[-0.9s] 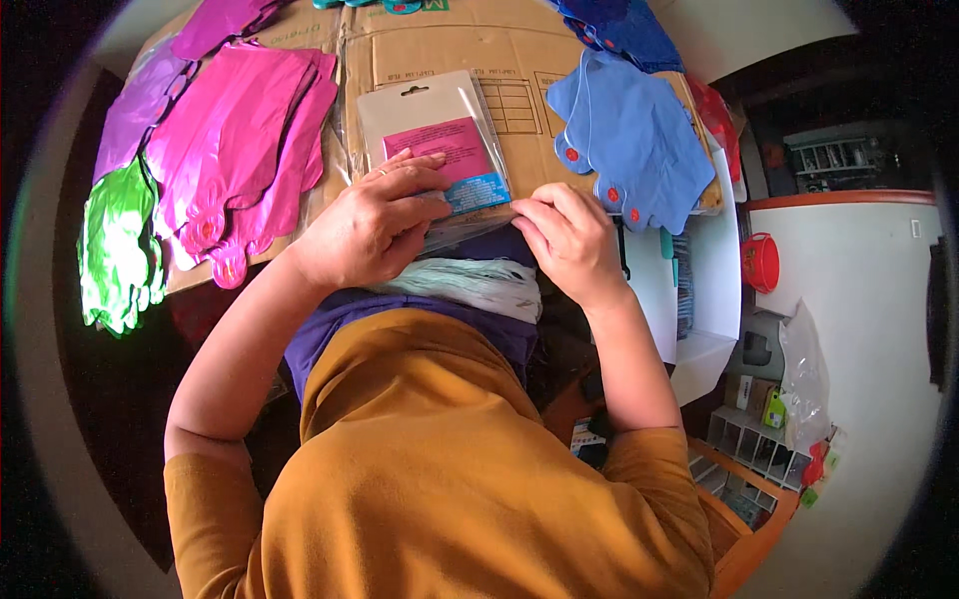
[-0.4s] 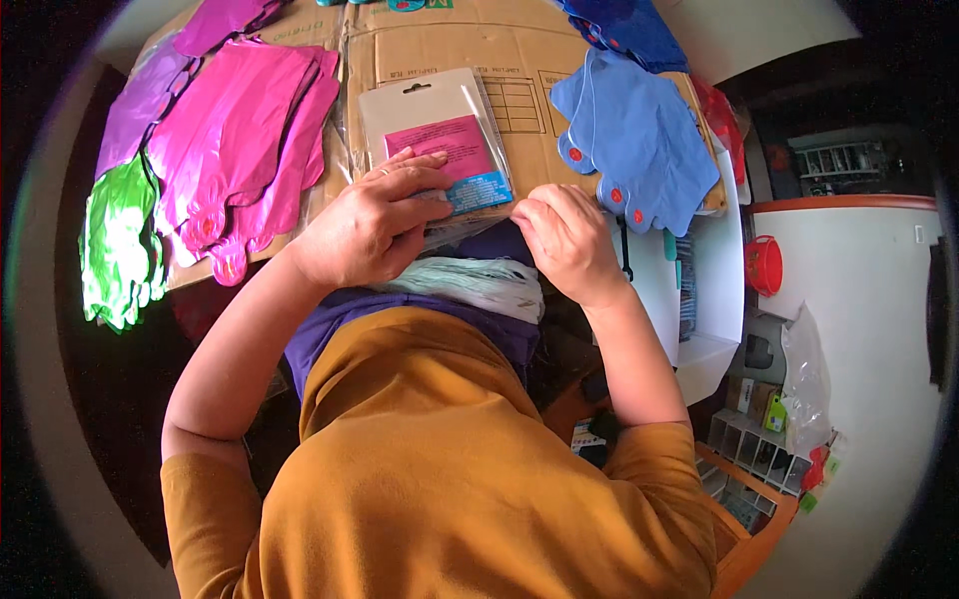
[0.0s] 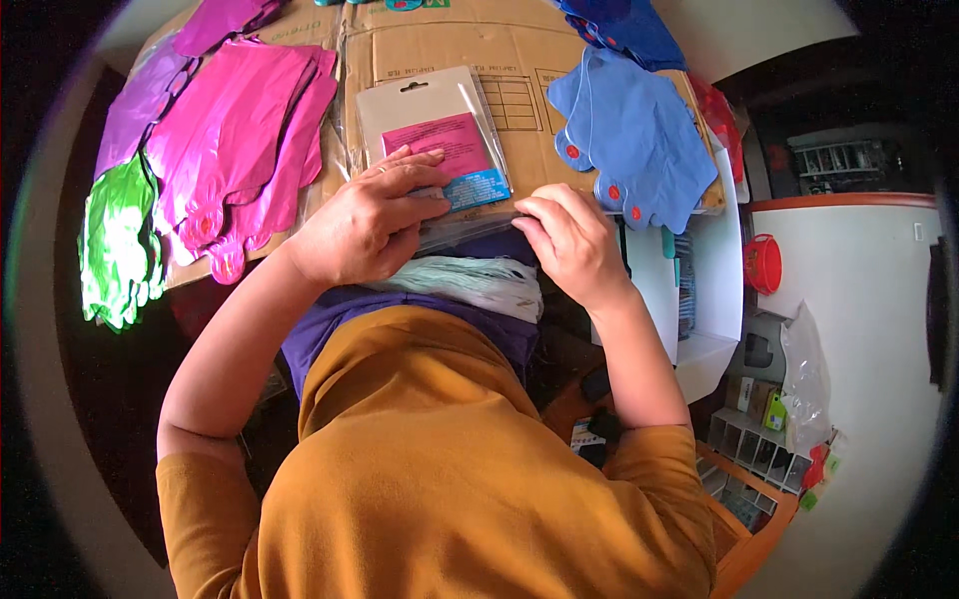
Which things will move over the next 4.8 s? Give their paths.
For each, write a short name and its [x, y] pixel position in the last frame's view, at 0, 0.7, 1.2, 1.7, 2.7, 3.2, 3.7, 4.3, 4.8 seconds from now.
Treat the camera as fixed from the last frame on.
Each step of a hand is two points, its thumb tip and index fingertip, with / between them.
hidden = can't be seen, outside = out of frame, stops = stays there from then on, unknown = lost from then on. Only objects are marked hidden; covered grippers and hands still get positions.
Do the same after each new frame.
clear packet with pink balloon and barcode card: [433, 142] [442, 153] [430, 141] [429, 139] [426, 146] [421, 145] [411, 138] [417, 154] [417, 154]
thin clear adhesive backing strip: hidden hidden hidden hidden [555, 273] [493, 238] [499, 238] hidden hidden
left hand: [406, 223]/[444, 202] [402, 233]/[443, 210] [404, 217]/[437, 201] [404, 218]/[438, 200] [377, 243]/[410, 214] [397, 229]/[389, 222] [381, 213]/[396, 182] [451, 321]/[442, 285] [325, 261]/[311, 265]
right hand: [524, 219]/[530, 210] [517, 233]/[519, 229] [510, 223]/[518, 213] [509, 216]/[517, 208] [581, 265]/[586, 251] [493, 208]/[506, 200] [491, 176]/[527, 193] [434, 296]/[442, 293] [497, 209]/[528, 209]

